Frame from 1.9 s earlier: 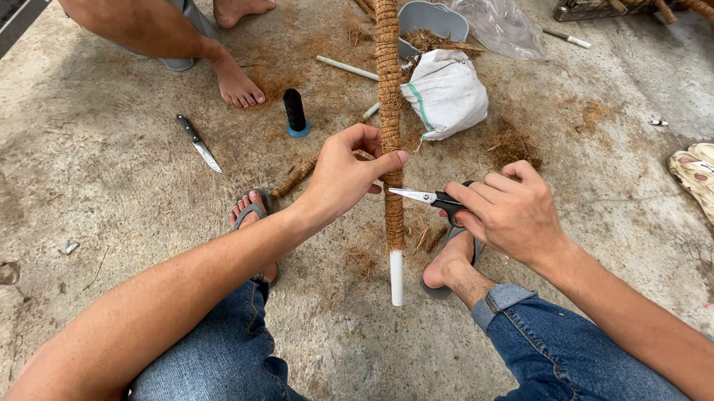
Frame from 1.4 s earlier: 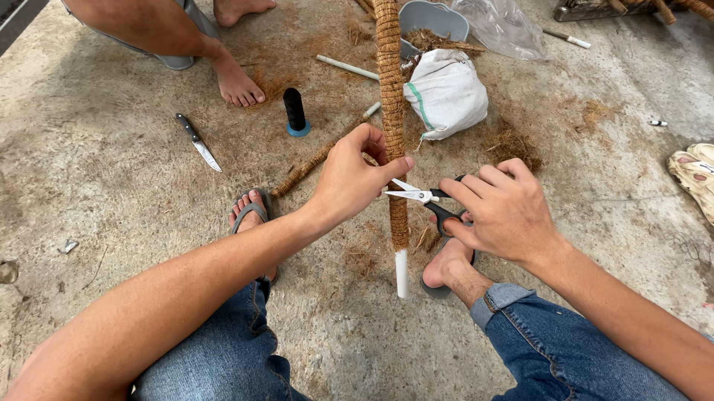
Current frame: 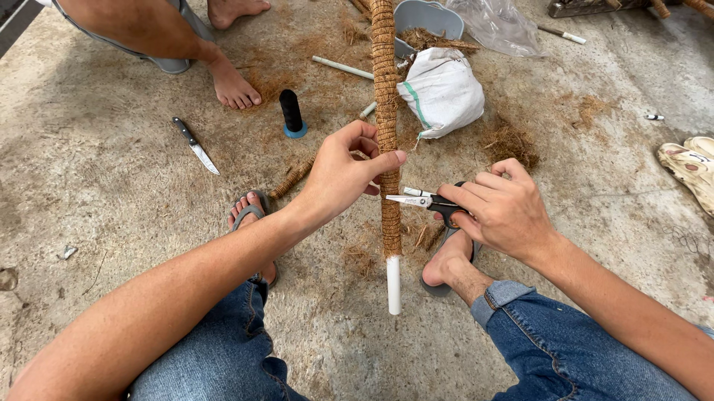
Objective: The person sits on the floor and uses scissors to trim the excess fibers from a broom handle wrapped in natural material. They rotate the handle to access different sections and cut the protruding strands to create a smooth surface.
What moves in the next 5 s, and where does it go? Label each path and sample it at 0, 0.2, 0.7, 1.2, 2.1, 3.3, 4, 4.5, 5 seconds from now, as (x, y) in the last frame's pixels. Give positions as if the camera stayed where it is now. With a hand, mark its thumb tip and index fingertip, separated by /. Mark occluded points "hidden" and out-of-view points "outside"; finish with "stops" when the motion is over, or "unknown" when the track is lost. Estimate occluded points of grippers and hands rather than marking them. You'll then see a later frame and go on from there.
coir-wrapped white pole: (387, 138) (388, 136) (389, 134) (379, 134) (381, 133) (389, 136) (427, 169) (437, 177) (413, 174)
black-handled scissors: (430, 202) (428, 198) (421, 195) (426, 211) (433, 204) (421, 204) (467, 164) (474, 160) (488, 150)
left hand: (402, 154)/(387, 145) (404, 155)/(384, 144) (402, 158)/(377, 144) (393, 143)/(380, 138) (395, 141)/(384, 138) (405, 152)/(382, 144) (433, 183)/(431, 173) (444, 197)/(441, 183) (432, 190)/(414, 155)
right hand: (448, 216)/(442, 192) (442, 222)/(445, 188) (443, 212)/(440, 187) (445, 236)/(438, 197) (451, 222)/(443, 195) (442, 221)/(438, 196) (472, 195)/(484, 156) (480, 183)/(491, 158) (484, 181)/(501, 148)

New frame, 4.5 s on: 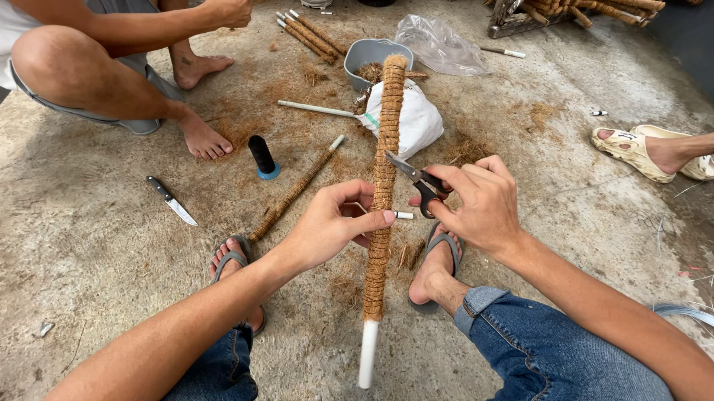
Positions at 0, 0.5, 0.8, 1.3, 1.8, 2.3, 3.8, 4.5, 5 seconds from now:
coir-wrapped white pole: (383, 200) (361, 201) (367, 221) (372, 216) (378, 237) (381, 243) (327, 193) (323, 193) (317, 187)
black-handled scissors: (417, 177) (426, 167) (425, 163) (431, 155) (458, 145) (447, 151) (440, 166) (430, 169) (434, 165)
left hand: (390, 218)/(389, 205) (379, 213)/(360, 183) (373, 201)/(379, 212) (385, 218)/(367, 236) (390, 223)/(374, 243) (394, 229)/(376, 247) (332, 207)/(313, 195) (325, 203)/(306, 193) (316, 200)/(297, 190)
right hand: (428, 197)/(431, 173) (429, 196)/(437, 164) (427, 193)/(439, 164) (433, 186)/(446, 155) (437, 178)/(460, 152) (447, 174)/(454, 151) (432, 196)/(443, 170) (423, 204)/(436, 179) (433, 194)/(438, 177)

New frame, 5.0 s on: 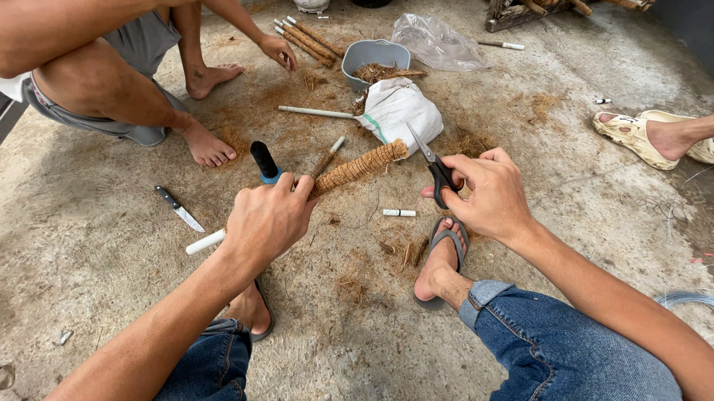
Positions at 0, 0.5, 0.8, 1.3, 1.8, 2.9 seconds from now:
coir-wrapped white pole: (317, 187) (316, 184) (319, 197) (288, 238) (311, 218) (339, 237)
black-handled scissors: (433, 162) (430, 170) (437, 175) (344, 228) (360, 203) (386, 193)
left hand: (317, 200)/(297, 192) (312, 199)/(295, 184) (314, 214)/(298, 201) (298, 255)/(287, 245) (322, 241)/(302, 231) (293, 99)/(290, 136)
right hand: (432, 191)/(437, 173) (426, 206)/(436, 182) (423, 188)/(431, 163) (357, 240)/(360, 229) (370, 228)/(378, 206) (404, 204)/(405, 197)

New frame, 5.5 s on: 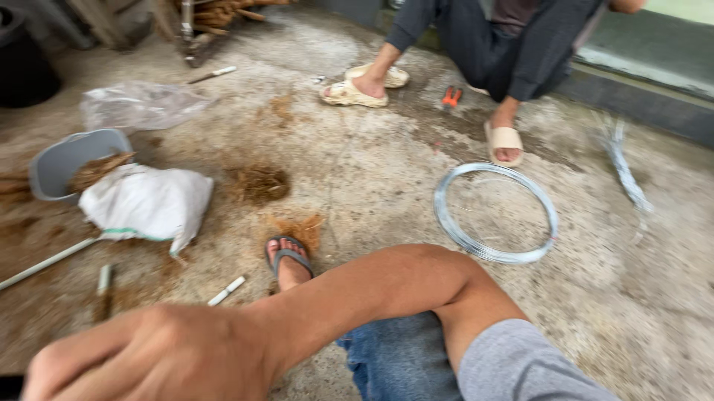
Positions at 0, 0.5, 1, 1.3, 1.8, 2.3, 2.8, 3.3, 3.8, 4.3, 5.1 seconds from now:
coir-wrapped white pole: hidden (106, 340) (127, 356) (116, 376) (124, 368) (123, 360) (115, 364) (107, 359) (98, 361) (98, 372) (99, 387)
black-handled scissors: hidden (134, 243) (136, 247) (103, 253) (112, 269) (100, 277) (82, 290) (105, 272) (95, 278) (99, 292) (119, 293)
left hand: (192, 381)/(177, 382) (139, 346)/(127, 350) (122, 348)/(130, 356) (110, 361)/(115, 373) (124, 360)/(129, 365) (135, 360)/(131, 381) (121, 358)/(118, 366) (116, 355)/(115, 369) (114, 356)/(92, 374) (112, 359)/(87, 374) (95, 354)/(86, 376)
right hand: outside (126, 273)/(133, 264) (129, 269)/(128, 261) (116, 292)/(113, 264) (111, 303)/(111, 283) (115, 301)/(107, 290) (87, 326)/(98, 316) (121, 314)/(117, 273) (136, 287)/(108, 262) (142, 299)/(110, 275) (158, 311)/(125, 277)

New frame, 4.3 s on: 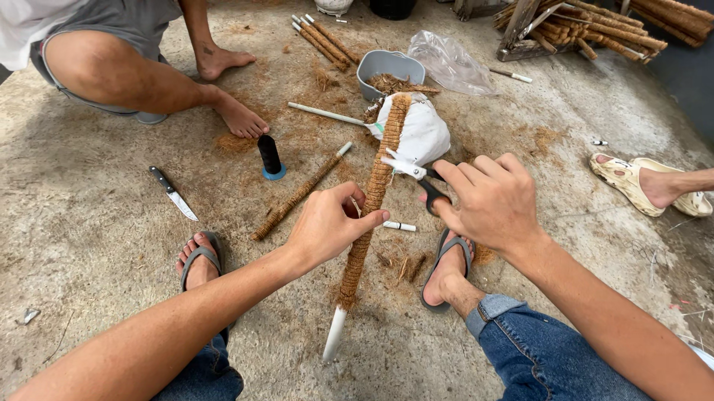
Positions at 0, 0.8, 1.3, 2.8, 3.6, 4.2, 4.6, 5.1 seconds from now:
coir-wrapped white pole: (368, 217) (369, 226) (368, 222) (374, 221) (380, 234) (381, 231) (357, 200) (351, 192)
black-handled scissors: (421, 174) (416, 183) (415, 182) (414, 185) (433, 163) (436, 163) (405, 217) (397, 208)
left hand: (385, 218)/(358, 212) (390, 207)/(365, 213) (388, 205)/(367, 209) (379, 191)/(377, 172) (381, 197)/(397, 187) (377, 192)/(404, 187) (350, 169)/(357, 158) (351, 169)/(340, 151)
right hand: (433, 201)/(439, 170) (423, 215)/(427, 177) (426, 205)/(429, 181) (429, 208)/(425, 181) (438, 188)/(442, 165) (436, 192)/(442, 167) (428, 236)/(417, 202) (418, 224)/(409, 198)

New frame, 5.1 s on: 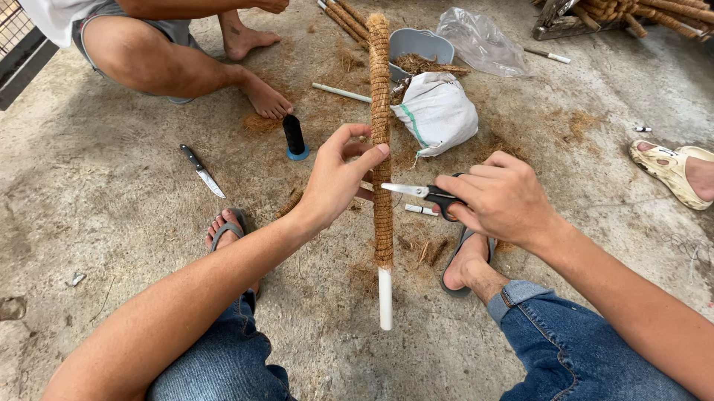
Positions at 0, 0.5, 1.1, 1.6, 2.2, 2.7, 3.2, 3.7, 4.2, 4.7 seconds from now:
coir-wrapped white pole: (382, 173) (382, 169) (380, 169) (407, 182) (402, 181) (401, 183) (397, 195) (406, 205) (402, 198) (403, 191)
black-handled scissors: (427, 193) (421, 205) (441, 187) (429, 193) (437, 184) (428, 200) (444, 182) (431, 180) stops
left hand: (383, 149)/(373, 131) (392, 152)/(370, 136) (381, 147)/(372, 139) (396, 157)/(411, 140) (390, 157)/(406, 139) (386, 153)/(404, 136) (385, 157)/(395, 135) (397, 167)/(408, 145) (394, 166)/(399, 140) (400, 173)/(396, 142)
right hand: (448, 210)/(441, 183) (445, 229)/(438, 193) (445, 217)/(447, 188) (445, 220)/(438, 186) (449, 207)/(443, 183) (446, 220)/(438, 193) (449, 210)/(449, 181) (439, 209)/(447, 174) stops

